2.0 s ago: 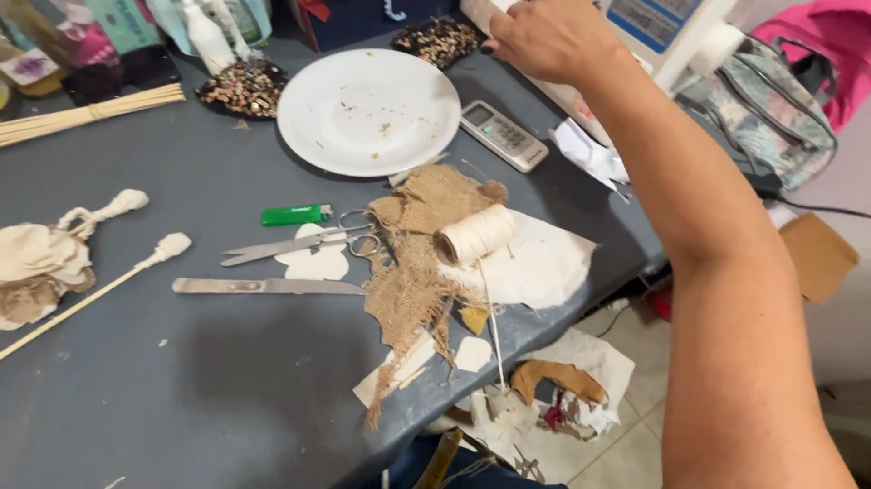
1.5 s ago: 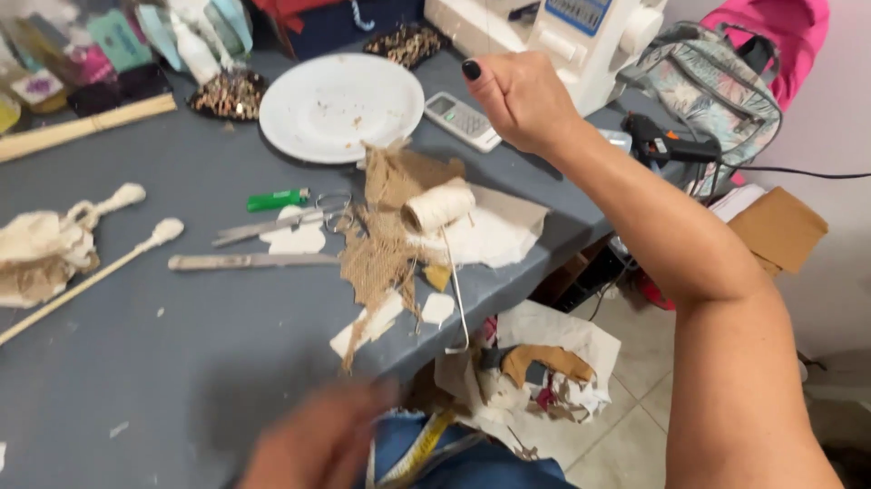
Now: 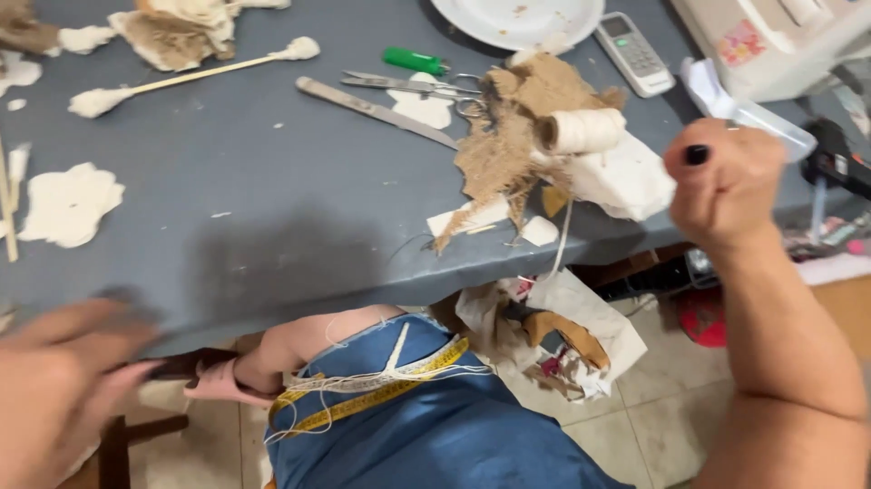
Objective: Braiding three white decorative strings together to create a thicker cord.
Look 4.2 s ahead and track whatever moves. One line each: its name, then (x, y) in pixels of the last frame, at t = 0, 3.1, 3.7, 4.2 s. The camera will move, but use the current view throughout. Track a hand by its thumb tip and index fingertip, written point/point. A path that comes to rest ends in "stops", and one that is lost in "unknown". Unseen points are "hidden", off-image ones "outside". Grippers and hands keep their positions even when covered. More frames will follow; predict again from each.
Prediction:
left hand: (151, 360)/(160, 309) (51, 359)/(66, 368) unknown
right hand: (696, 148)/(682, 189) (544, 322)/(536, 306) outside unknown

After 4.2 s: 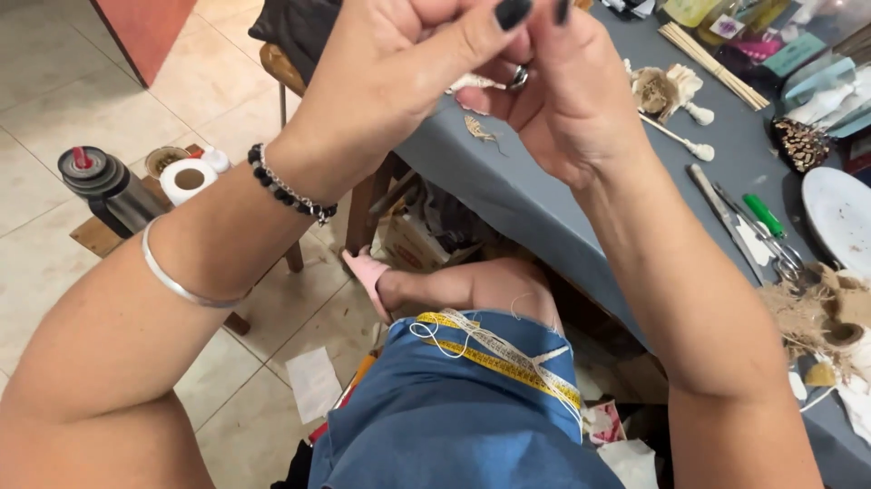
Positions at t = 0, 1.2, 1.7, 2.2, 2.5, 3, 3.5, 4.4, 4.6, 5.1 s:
braided white strings: (532, 363) (532, 363) (532, 363) (532, 363) (532, 363) (532, 363) (532, 363) (543, 379) (541, 386) (529, 400)
right hand: (564, 9)/(480, 34) (547, 191)/(538, 149) unknown

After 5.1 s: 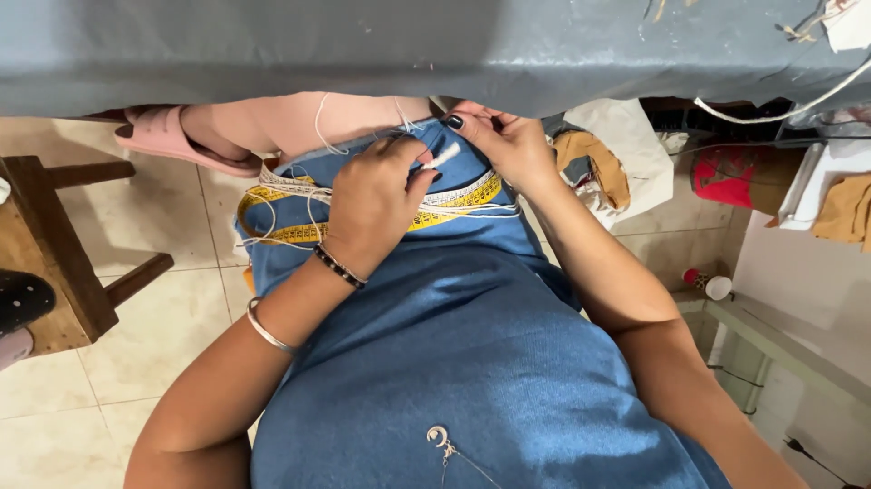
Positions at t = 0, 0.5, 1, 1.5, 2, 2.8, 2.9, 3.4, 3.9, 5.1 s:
left hand: (432, 171)/(423, 156) (432, 164)/(423, 158) (428, 174)/(421, 163) (430, 146)/(429, 143) (432, 163)/(431, 152) (435, 170)/(433, 162) (441, 174)/(441, 169) (437, 187)/(439, 178) (425, 184)/(425, 174) (447, 184)/(452, 175)
right hand: (456, 127)/(455, 117) (462, 168)/(462, 162) (460, 161)/(460, 158) (464, 158)/(465, 154) (472, 148)/(474, 145) (462, 159)/(459, 155) (457, 150)/(450, 149) (456, 170)/(451, 170) (459, 191)/(451, 184) (463, 132)/(450, 142)

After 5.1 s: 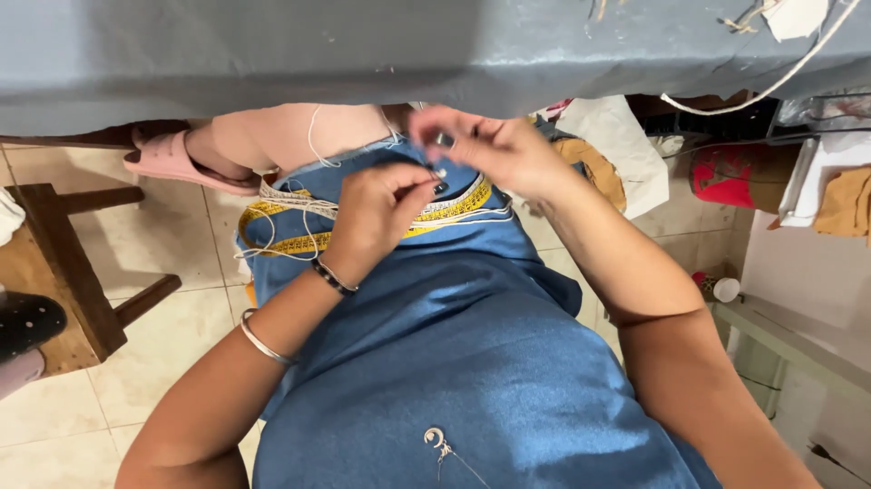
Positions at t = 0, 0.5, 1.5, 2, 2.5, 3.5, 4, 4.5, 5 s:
braided white strings: (426, 206) (411, 207) (415, 205) (407, 204) (414, 205) (418, 208) (402, 205) (406, 208) (407, 200)
left hand: (434, 190)/(439, 182) (415, 183)/(422, 175) (412, 180)/(425, 176) (409, 176)/(416, 172) (422, 178)/(424, 166) (413, 183)/(418, 179) (403, 173)/(414, 168) (411, 179)/(417, 172) (404, 183)/(408, 184)
right hand: (444, 138)/(433, 149) (428, 184)/(426, 173) (433, 168)/(436, 169) (435, 171)/(432, 150) (433, 173)/(433, 154) (435, 169)/(424, 160) (432, 169)/(433, 148) (424, 179)/(421, 171) (450, 171)/(449, 161)

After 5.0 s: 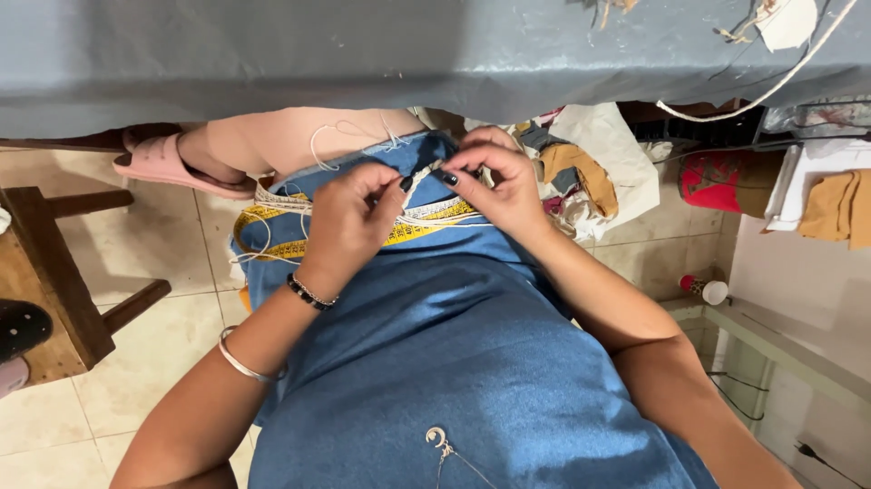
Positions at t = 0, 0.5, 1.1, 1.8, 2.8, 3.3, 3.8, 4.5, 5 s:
braided white strings: (404, 204) (422, 213) (419, 211) (425, 210) (407, 209) (421, 207) (417, 210) (405, 207) (421, 213)
left hand: (402, 187)/(405, 187) (424, 190)/(434, 188) (421, 184)/(429, 177) (421, 187)/(430, 179) (406, 176)/(413, 166) (409, 189)/(418, 184) (410, 198)/(419, 179) (394, 173)/(407, 166) (423, 196)/(423, 183)
right hand: (447, 174)/(446, 165) (429, 190)/(427, 183) (442, 232)/(439, 226) (450, 221)/(451, 222) (426, 270)/(419, 267) (435, 246)/(427, 247) (362, 117)/(359, 124) (420, 173)/(423, 192) (361, 133)/(354, 148)

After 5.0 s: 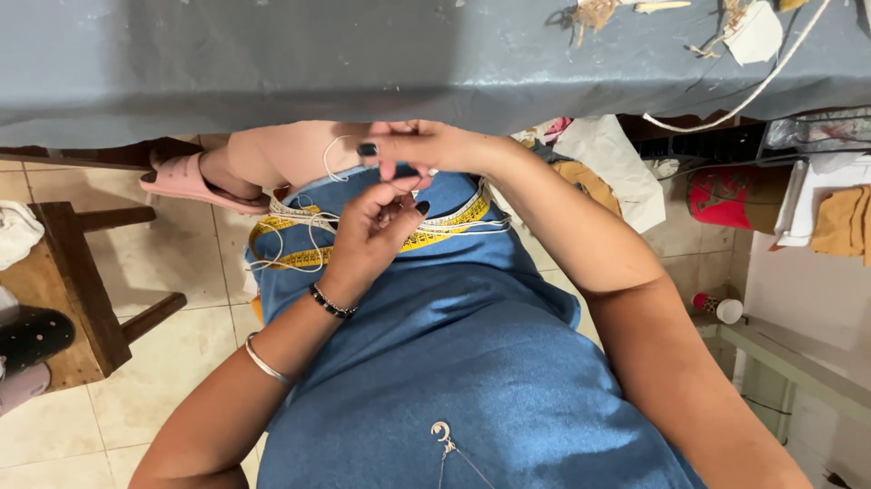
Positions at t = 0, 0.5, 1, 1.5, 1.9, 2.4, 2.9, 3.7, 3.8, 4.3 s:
braided white strings: (425, 221) (412, 218) (409, 217) (412, 214) (409, 217) stops
left hand: (427, 206)/(427, 194) (415, 192)/(420, 188) stops
right hand: (369, 147)/(363, 162) (429, 190)/(405, 165) (427, 186)/(413, 173) (428, 175)/(424, 173) (428, 179)/(415, 170) (430, 174)/(420, 170) (420, 196)/(419, 185) (440, 199)/(441, 190) (452, 207)/(454, 197) (432, 209)/(438, 189)

